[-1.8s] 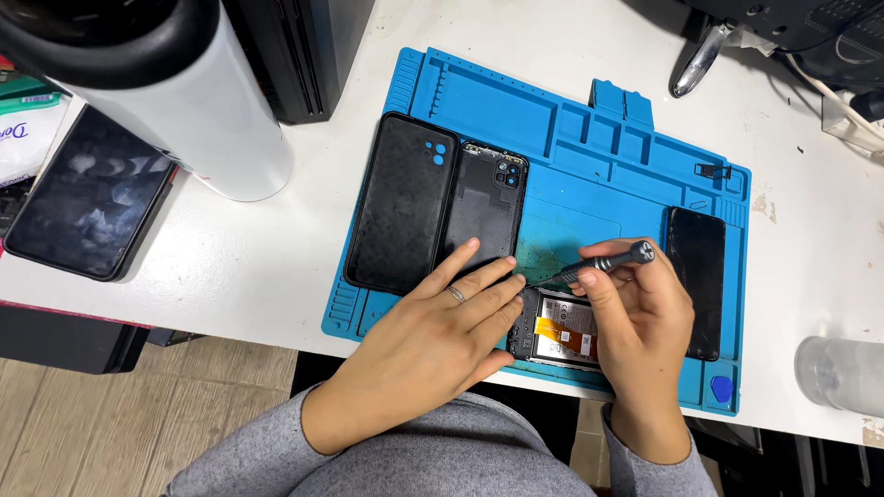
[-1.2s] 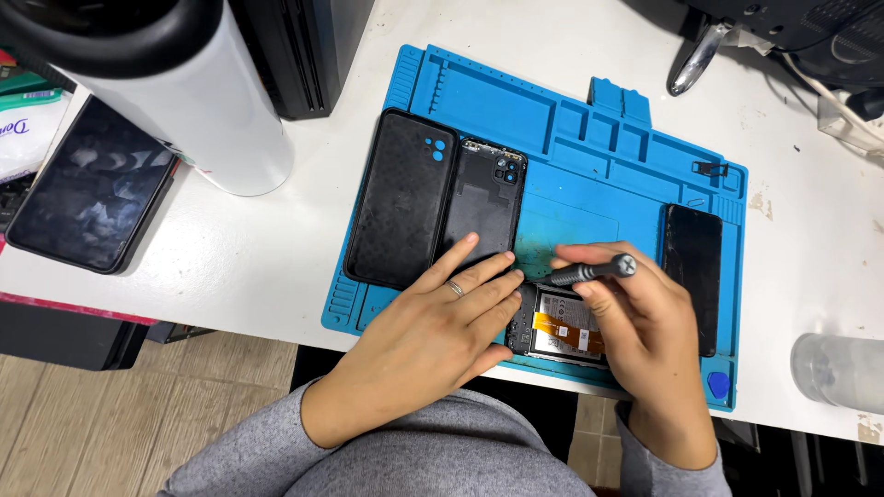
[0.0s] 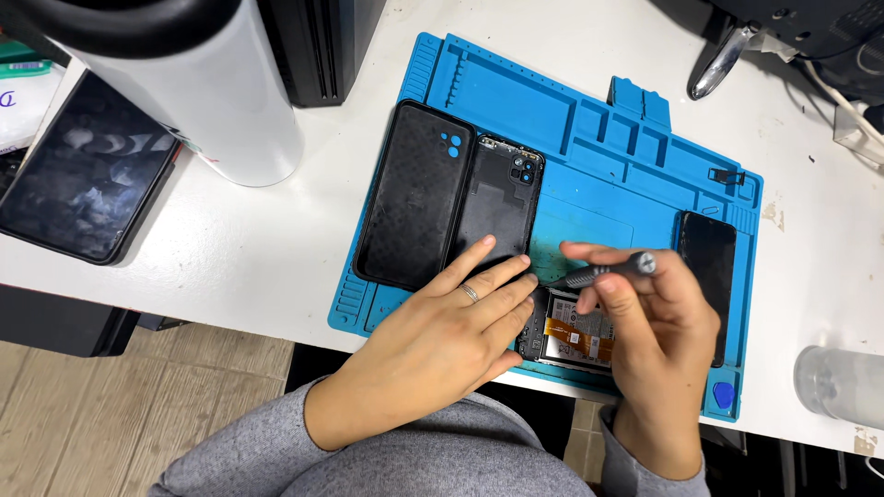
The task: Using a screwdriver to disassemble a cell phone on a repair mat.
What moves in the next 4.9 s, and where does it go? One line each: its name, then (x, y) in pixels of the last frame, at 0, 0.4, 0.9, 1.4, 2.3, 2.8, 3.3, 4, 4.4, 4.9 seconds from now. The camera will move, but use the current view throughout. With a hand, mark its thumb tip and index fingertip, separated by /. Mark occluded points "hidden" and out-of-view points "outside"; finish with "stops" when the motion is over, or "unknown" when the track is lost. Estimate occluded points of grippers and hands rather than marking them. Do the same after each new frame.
gray precision screwdriver: (598, 275) (597, 282) (597, 282) (604, 278) (600, 276) (604, 281) (602, 279) (607, 277) (643, 269) (694, 148)
right hand: (604, 273)/(601, 275) (590, 275)/(574, 268) (584, 278)/(585, 272) (582, 280)/(619, 257) (589, 285)/(591, 264) (589, 285)/(589, 274) (599, 285)/(591, 265) (592, 274)/(606, 264) (624, 268)/(645, 251) (694, 142)/(707, 136)

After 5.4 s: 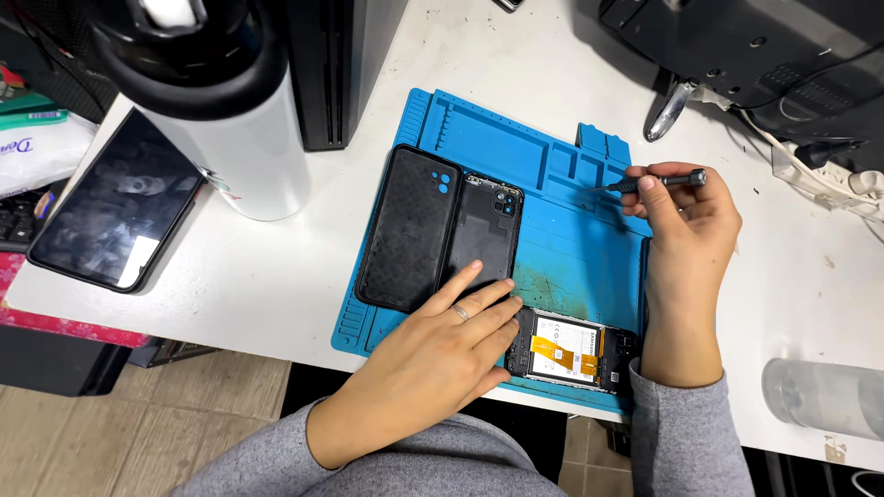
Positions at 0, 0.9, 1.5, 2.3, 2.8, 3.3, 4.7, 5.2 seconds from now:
gray precision screwdriver: (645, 184) (624, 190) (721, 209) (712, 318) (710, 318) (707, 314) (607, 322) (600, 325)
left hand: (511, 375)/(513, 323) (517, 379)/(523, 330) (511, 358)/(534, 315) (559, 189)/(550, 199) (574, 160)/(571, 159) (557, 163)/(561, 162) (525, 379)/(520, 321) (527, 378)/(520, 322)
right hand: (647, 178)/(653, 175) (630, 178)/(632, 179) (726, 204)/(732, 200) (706, 316)/(721, 313) (708, 317)/(722, 314) (702, 314)/(721, 310) (602, 322)/(611, 314) (593, 324)/(600, 313)

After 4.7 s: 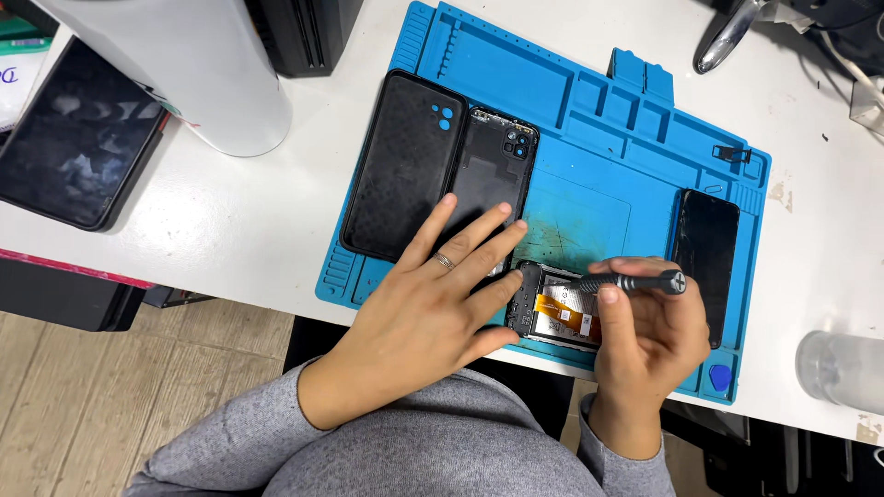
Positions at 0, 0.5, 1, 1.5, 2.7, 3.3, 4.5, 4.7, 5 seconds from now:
gray precision screwdriver: (616, 283) (608, 286) (598, 277) (598, 279) (595, 282) (597, 286) stops
right hand: (610, 283)/(622, 274) (600, 285)/(609, 273) (608, 288)/(585, 257) (612, 279)/(604, 277) (571, 287)/(604, 260) (582, 290)/(596, 277) (569, 285)/(603, 259) (588, 285)/(591, 267) (574, 280)/(603, 258)

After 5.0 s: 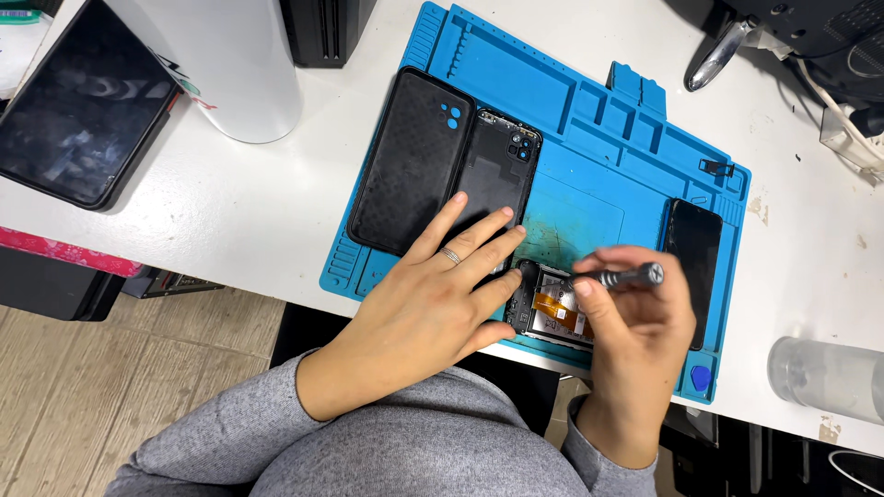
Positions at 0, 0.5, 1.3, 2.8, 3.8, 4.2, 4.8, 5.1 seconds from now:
gray precision screwdriver: (602, 280) (611, 287) (661, 319) (669, 337) (655, 327) (652, 327) (679, 326) (656, 299)
left hand: (513, 333)/(513, 275) (514, 335)/(516, 275) (525, 301)/(519, 293) (595, 80)/(585, 91) (597, 89)/(586, 103) (606, 86)/(590, 109) (554, 215)/(542, 205) (526, 339)/(525, 328)
right hand: (576, 277)/(604, 256) (584, 285)/(603, 269) (649, 311)/(665, 310) (662, 334)/(675, 326) (647, 325)/(658, 315) (644, 324)/(658, 313) (672, 322)/(690, 316) (643, 299)/(658, 281)

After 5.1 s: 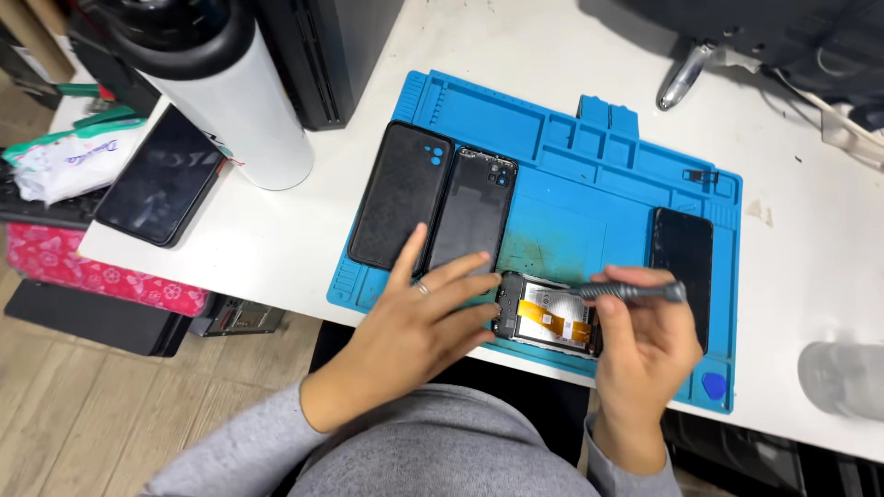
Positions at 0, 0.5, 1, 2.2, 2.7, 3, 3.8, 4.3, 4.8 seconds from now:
gray precision screwdriver: (617, 291) (562, 277) (557, 280) (536, 269) (537, 280) (494, 274) (548, 273) (540, 266) (537, 265)
right hand: (605, 292)/(618, 275) (554, 277)/(557, 270) (549, 277)/(554, 270) (527, 270)/(507, 249) (517, 279)/(515, 274) (497, 281)/(492, 266) (524, 275)/(524, 272) (520, 272)/(550, 266) (528, 268)/(522, 248)

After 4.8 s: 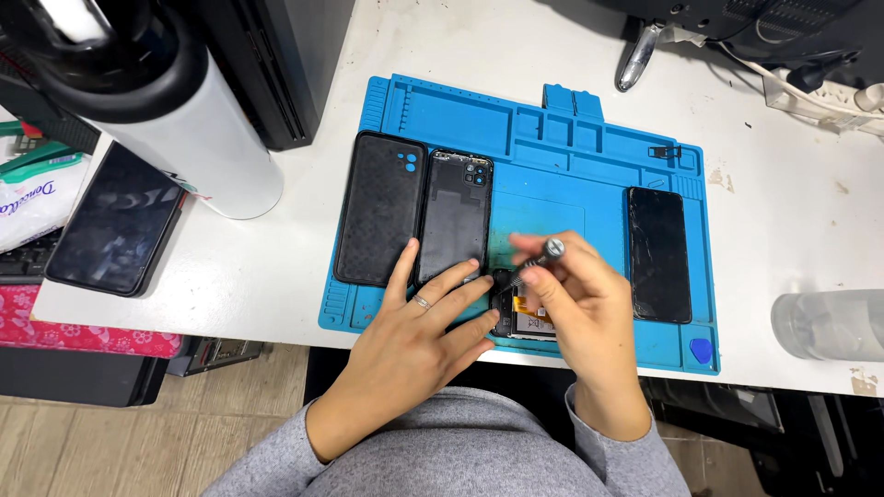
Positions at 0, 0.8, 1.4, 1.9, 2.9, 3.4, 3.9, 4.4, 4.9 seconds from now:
gray precision screwdriver: (533, 265) (544, 273) (544, 274) (564, 277) (544, 274) (546, 277) (541, 278) (540, 273) (532, 286)
right hand: (525, 269)/(516, 249) (527, 276)/(517, 255) (530, 278)/(528, 271) (546, 276)/(559, 270) (528, 279)/(522, 258) (520, 277)/(543, 273) (517, 286)/(536, 276) (527, 279)/(517, 255) (529, 292)/(507, 275)

